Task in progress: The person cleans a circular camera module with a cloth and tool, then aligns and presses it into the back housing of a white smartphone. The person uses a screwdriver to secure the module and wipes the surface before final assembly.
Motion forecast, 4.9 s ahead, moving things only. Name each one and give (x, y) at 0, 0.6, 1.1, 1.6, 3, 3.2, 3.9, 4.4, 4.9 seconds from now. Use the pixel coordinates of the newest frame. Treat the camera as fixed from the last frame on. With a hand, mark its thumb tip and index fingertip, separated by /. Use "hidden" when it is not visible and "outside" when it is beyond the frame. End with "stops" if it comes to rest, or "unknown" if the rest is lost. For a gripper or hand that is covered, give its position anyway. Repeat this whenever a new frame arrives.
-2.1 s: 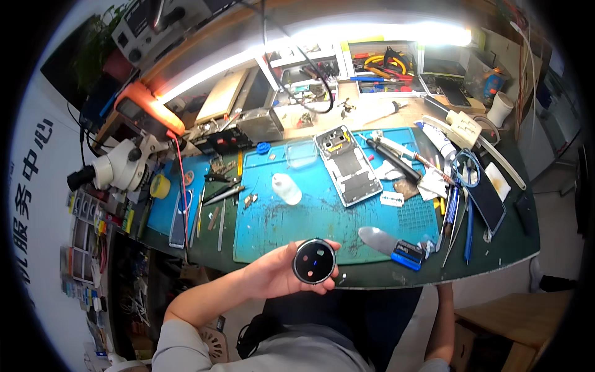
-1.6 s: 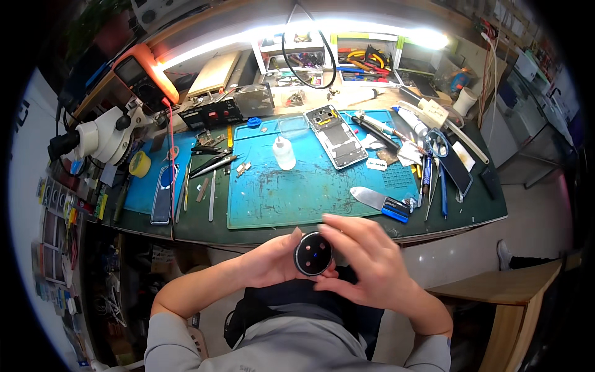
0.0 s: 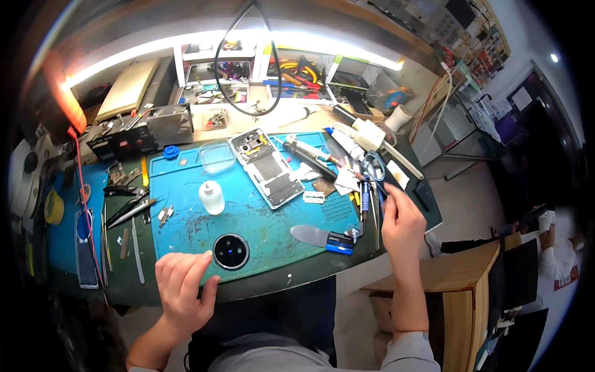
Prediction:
thin metal pick with gold handle: (106, 239) (106, 239) (106, 239) (106, 239) (296, 296) (295, 295) (291, 299) (265, 277) (289, 300)
left hand: (213, 278)/(209, 256) (213, 284)/(205, 267) (233, 305)/(223, 292) (112, 250)/(106, 226) (237, 278)/(226, 224) (238, 277)/(227, 222) unknown
right hand: (387, 202)/(385, 191) (398, 193)/(399, 188) (395, 211)/(397, 197) (398, 216)/(401, 198) (276, 283)/(272, 267) stops

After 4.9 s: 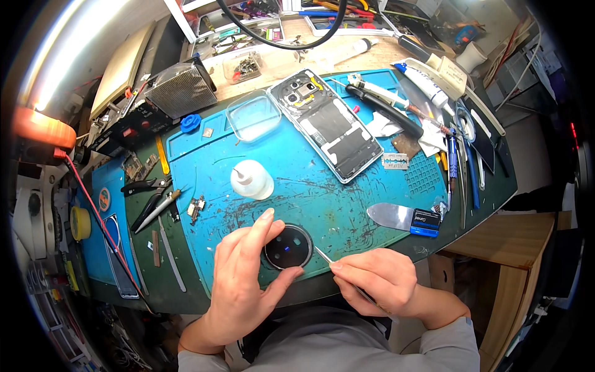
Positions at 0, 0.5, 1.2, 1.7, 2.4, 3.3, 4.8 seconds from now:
thin metal pick with gold handle: (354, 286) (444, 279) hidden hidden hidden hidden hidden
dark green electric screwdriver-like tool: (80, 283) (80, 283) (80, 283) (99, 279) (361, 300) (397, 241) (395, 250)
left hand: (293, 272)/(270, 211) (280, 267)/(280, 218) (111, 295)/(100, 291) (111, 290)/(97, 284) (260, 333)/(228, 321) (302, 255)/(277, 213) (300, 255)/(273, 210)
right hand: (341, 274)/(335, 264) (411, 232)/(421, 213) (448, 240)/(440, 228) (354, 288)/(341, 286) (350, 298)/(355, 267) (414, 256)/(398, 230) (419, 255)/(395, 239)

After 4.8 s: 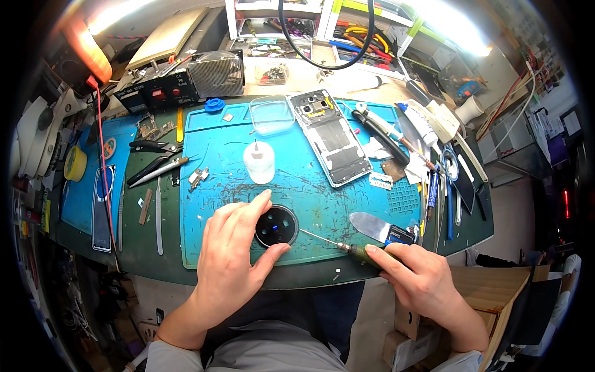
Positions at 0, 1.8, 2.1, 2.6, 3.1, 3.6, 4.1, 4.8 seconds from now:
dark green electric screwdriver-like tool: (369, 257) (369, 257) (366, 256) (365, 256) (365, 257) (401, 266) (182, 319) (71, 190)
right hand: (390, 271)/(370, 249) (385, 275)/(370, 248) (384, 275)/(368, 248) (385, 276)/(367, 249) (386, 273)/(365, 250) (394, 283)/(390, 245) (238, 333)/(224, 314) (433, 207)/(438, 198)

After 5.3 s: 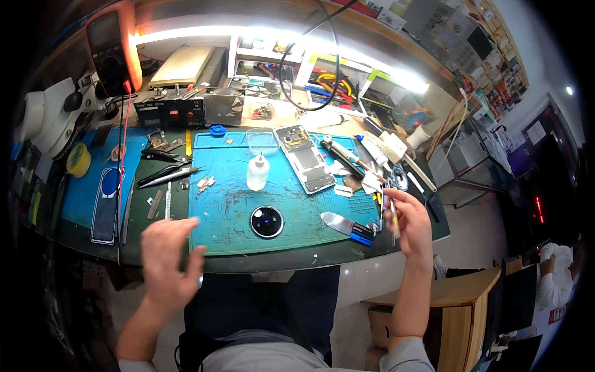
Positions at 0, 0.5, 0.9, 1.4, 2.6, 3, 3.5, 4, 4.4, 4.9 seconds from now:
thin metal pick with gold handle: (392, 214) (328, 242) (328, 240) (335, 245) (403, 229) stops
white cleaning cloth: (372, 183) (372, 183) (372, 183) (372, 183) (373, 182) (340, 283) (289, 301) (293, 294) (301, 300) (347, 273)
left hand: (196, 250)/(192, 224) (270, 263)/(272, 236) (269, 264)/(273, 236) (269, 261)/(269, 235) (205, 310)/(202, 305) (285, 297)/(281, 263) (286, 282)/(287, 267) (274, 290)/(283, 273) (279, 294)/(280, 262) (255, 193)/(240, 155)
right hand: (388, 206)/(381, 194) (307, 245)/(306, 235) (308, 242)/(304, 234) (322, 252)/(315, 248) (379, 188)/(383, 186) (343, 252)/(343, 270) (305, 288)/(295, 280) (310, 281)/(293, 284) (300, 300)/(295, 294) (336, 272)/(330, 265)

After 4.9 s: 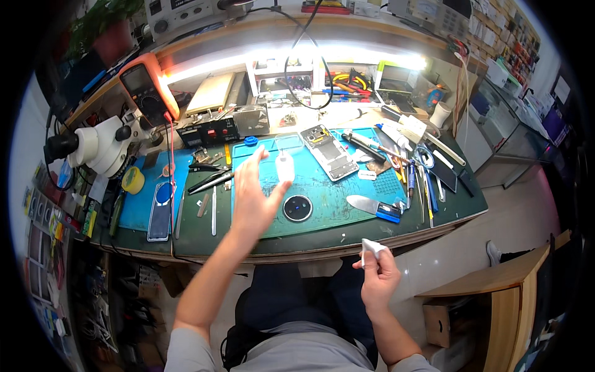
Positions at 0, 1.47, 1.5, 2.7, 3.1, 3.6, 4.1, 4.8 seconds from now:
round black camera module: (297, 207) (297, 207) (297, 207) (297, 207) (301, 211) (295, 239) (288, 241) (285, 237)
white cleaning cloth: (372, 250) (336, 233) (337, 228) (325, 191) (318, 200) (313, 213) (304, 224) (332, 202)
small translucent squeeze bottle: (284, 167) (261, 197) (256, 191) (261, 184) stops
left hand: (283, 187)/(266, 157) (271, 209)/(266, 187) (268, 205)/(261, 182) (302, 226)/(298, 178) (299, 227)/(298, 185) (276, 228)/(309, 224) (265, 239)/(299, 228) (272, 223)/(300, 232)
right hand: (365, 252)/(360, 247) (335, 241)/(325, 241) (337, 238)/(327, 236) (326, 200)/(324, 196) (317, 208)/(318, 204) (310, 226)/(307, 219) (305, 235)/(303, 225) (334, 213)/(337, 209)

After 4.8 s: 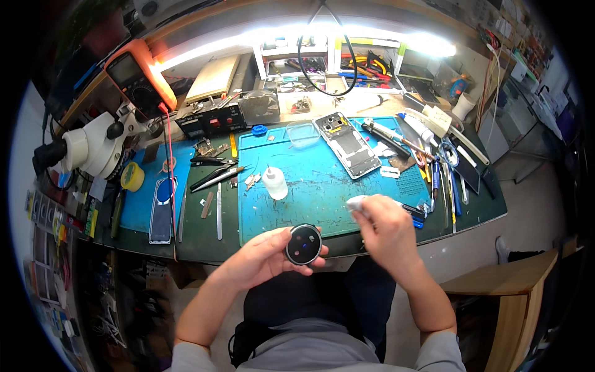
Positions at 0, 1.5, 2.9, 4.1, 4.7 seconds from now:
round black camera module: (303, 245) (319, 219) hidden hidden hidden
dark green electric screwdriver-like tool: (117, 214) (118, 252) (390, 238) stops
white cleaning cloth: (356, 204) (419, 182) stops
left hand: (288, 229)/(319, 236) (124, 266)/(114, 255) unknown
right hand: (357, 215)/(360, 211) (370, 253)/(374, 242) (408, 251)/(392, 226) stops

